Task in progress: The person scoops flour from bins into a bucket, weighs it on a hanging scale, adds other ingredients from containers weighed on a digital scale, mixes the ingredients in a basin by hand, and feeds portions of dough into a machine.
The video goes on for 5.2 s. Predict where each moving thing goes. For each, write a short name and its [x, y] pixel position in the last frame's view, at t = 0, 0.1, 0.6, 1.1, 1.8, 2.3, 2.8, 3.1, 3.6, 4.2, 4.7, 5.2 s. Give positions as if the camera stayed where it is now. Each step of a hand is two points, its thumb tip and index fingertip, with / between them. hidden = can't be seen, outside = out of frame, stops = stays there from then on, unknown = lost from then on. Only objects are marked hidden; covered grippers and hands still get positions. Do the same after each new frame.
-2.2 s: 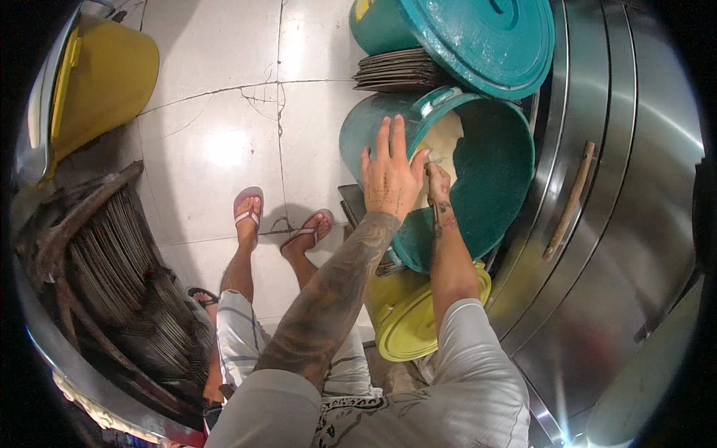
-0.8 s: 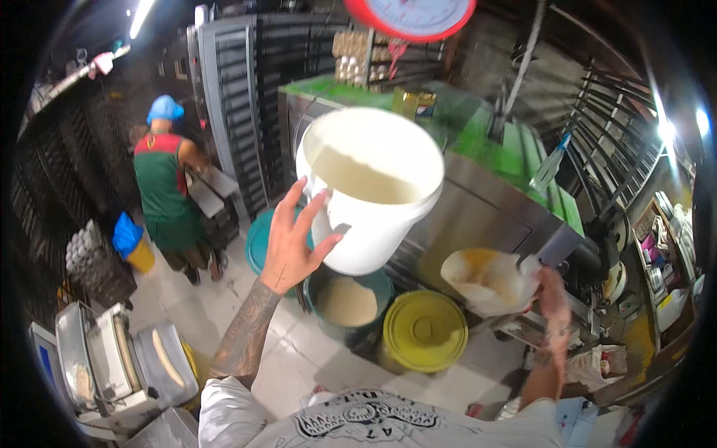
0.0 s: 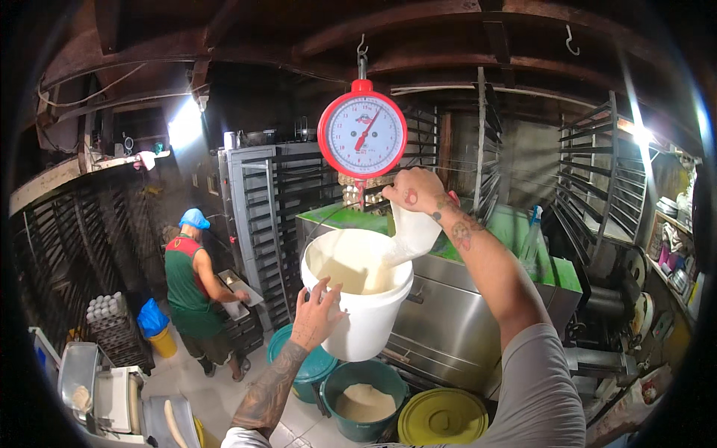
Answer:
white plastic bucket with wire handle: [356, 291] [356, 291] [356, 291] [356, 291] [356, 291] [356, 291] [356, 291] [356, 291] [356, 291] [358, 289] [384, 305] [537, 422]
cut plastic jug sugar scoop: [412, 232] [415, 231] [424, 226] [427, 226] [445, 240] [494, 351] [341, 401] [341, 401] hidden hidden hidden hidden
round teal bin lid: [298, 354] [298, 354] [298, 354] [298, 354] [298, 354] [298, 354] [298, 354] [296, 350] [365, 394] [361, 400] stops
left hand: [343, 317]/[339, 284] [347, 318]/[342, 285] [361, 322]/[357, 292] [361, 325]/[355, 292] [367, 330]/[355, 302] [304, 388]/[303, 388] [292, 392]/[282, 399] [305, 380]/[288, 384] [356, 424]/[339, 422] [362, 386]/[354, 370] [341, 369]/[351, 369] [456, 384]/[457, 391]
right hand: [390, 193]/[404, 192] [392, 193]/[406, 190] [407, 183]/[420, 187] [426, 175]/[434, 186] [469, 200]/[469, 207] [508, 334]/[503, 336] [411, 427]/[417, 431] [447, 446]/outside [451, 424]/[457, 425] [376, 211]/[377, 205] [403, 266]/[409, 267] [555, 435]/[562, 435]

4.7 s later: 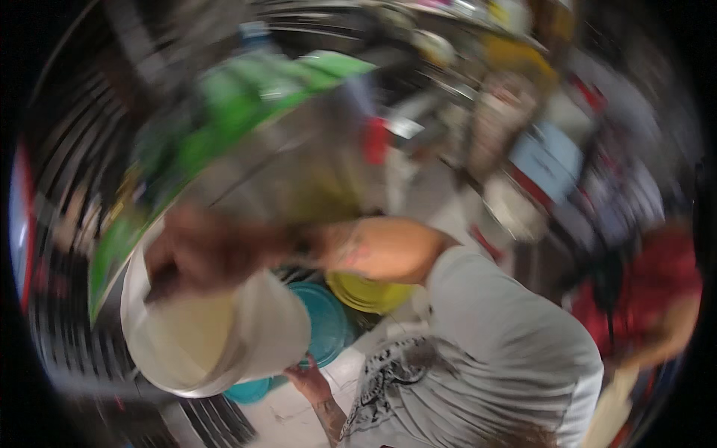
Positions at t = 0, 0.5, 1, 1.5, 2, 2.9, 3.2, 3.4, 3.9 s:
white plastic bucket with wire handle: [213, 314] [453, 200] [569, 139] [615, 115] [632, 141] [643, 174] [647, 167] [657, 166] [674, 187]
left hand: [282, 370]/[282, 355] [349, 254]/[353, 252] [486, 133]/[476, 126] [564, 100]/[556, 93] [592, 126]/[588, 119] [614, 144]/[615, 151] [623, 130]/[623, 138] [635, 125]/[634, 125] [675, 152]/[671, 146]
right hand: [164, 305]/[170, 284] [508, 205]/[509, 197] [604, 153]/[607, 146] [638, 129]/[638, 128] [653, 141]/[650, 145] [652, 167]/[653, 172] [654, 159]/[654, 164] [658, 163]/[659, 166] [662, 199]/[662, 198]

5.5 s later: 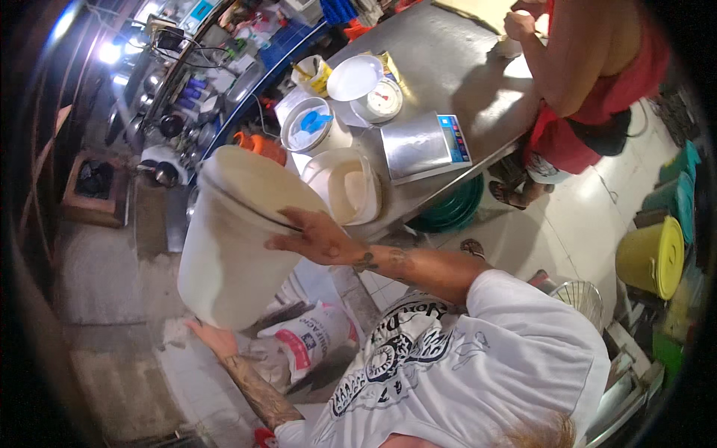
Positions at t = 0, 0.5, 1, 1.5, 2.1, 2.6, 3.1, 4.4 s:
white plastic bucket with wire handle: [247, 235] [390, 186] [636, 266] [644, 279] [690, 266] hidden hidden hidden
round yellow bin lid: [669, 258] [669, 258] [669, 258] [669, 258] [669, 258] [669, 258] [669, 258] [674, 234]
left hand: [185, 320]/[200, 295] [286, 299]/[299, 276] [555, 286]/[566, 265] [624, 261]/[626, 254] [676, 223]/[673, 224] unknown
right hand: [275, 243]/[279, 220] outside unknown

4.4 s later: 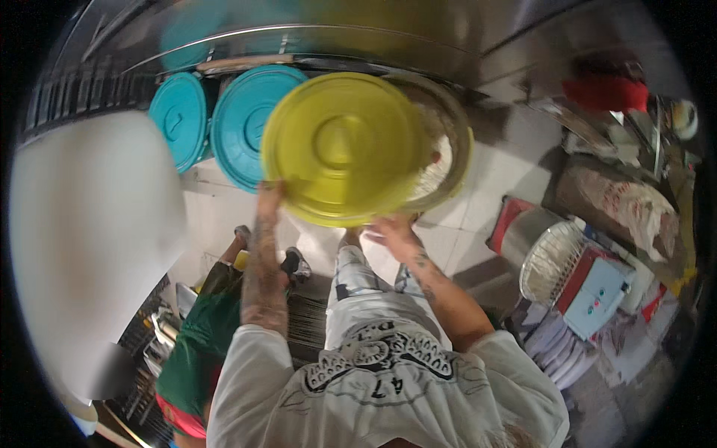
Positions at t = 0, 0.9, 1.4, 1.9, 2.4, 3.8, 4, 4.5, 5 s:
round yellow bin lid: [343, 149] [267, 139] stops
cut plastic jug flour scoop: hidden [422, 143] [417, 147] [412, 153] [454, 165] hidden hidden hidden [415, 159]
left hand: [286, 177]/[285, 174] [287, 286]/[285, 282] [292, 307]/[287, 301] [268, 323]/[261, 314] unknown
right hand: [385, 214]/[386, 202] [398, 152]/[409, 129] [390, 150]/[396, 134] [424, 173]/[428, 157] [518, 200]/[508, 179] unknown

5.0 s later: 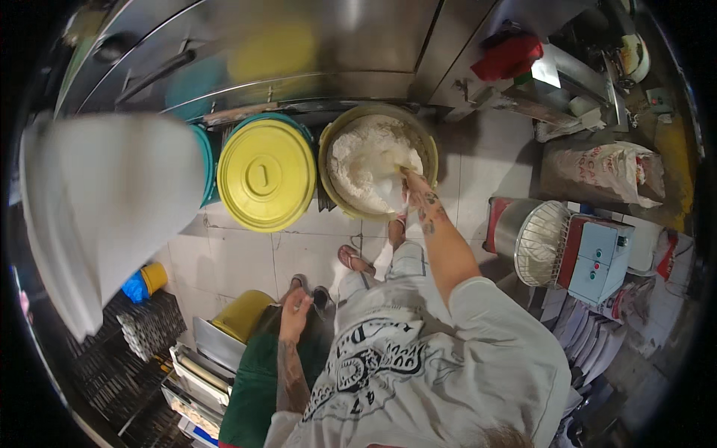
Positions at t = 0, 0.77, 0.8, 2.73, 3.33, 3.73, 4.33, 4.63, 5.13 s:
cut plastic jug flour scoop: [390, 170] [384, 152] [382, 153] [46, 244] [57, 219] hidden [394, 169] [384, 170] [387, 185]
left hand: [307, 298]/[302, 290] [327, 343]/[323, 340] [327, 345]/[324, 342] [167, 296]/[115, 308] [137, 295]/[104, 304] [128, 287]/[85, 295] [300, 304]/[294, 293] [305, 331]/[298, 323] [321, 359]/[317, 357]
right hand: [402, 167]/[402, 175] [372, 167]/[370, 154] [373, 166]/[372, 155] unknown

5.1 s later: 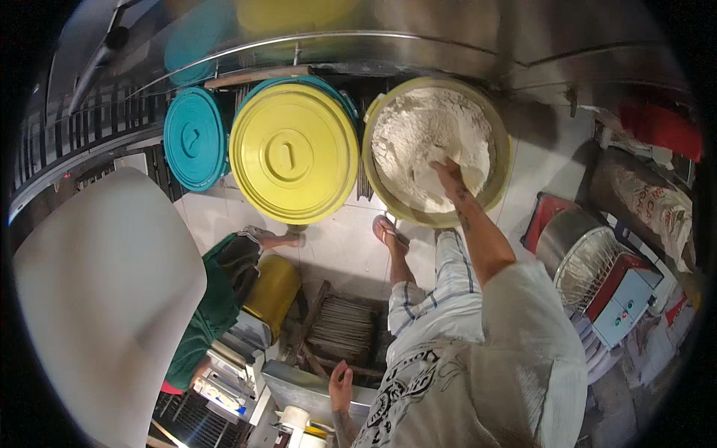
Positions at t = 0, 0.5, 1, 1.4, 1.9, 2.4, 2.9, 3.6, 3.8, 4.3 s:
cut plastic jug flour scoop: [439, 170] [437, 150] [442, 166] [485, 202] hidden hidden hidden hidden [448, 178] [449, 137]
left hand: [345, 368]/[340, 361] [343, 370]/[339, 364] [314, 355]/[304, 343] [153, 407]/[130, 414] [163, 440]/outside outside outside [243, 344]/[215, 341] [299, 330]/[288, 316] [348, 336]/[340, 326]
right hand: [433, 157]/[442, 152] [421, 157]/[422, 145] [450, 191]/[452, 172] [515, 227]/[510, 207] unknown

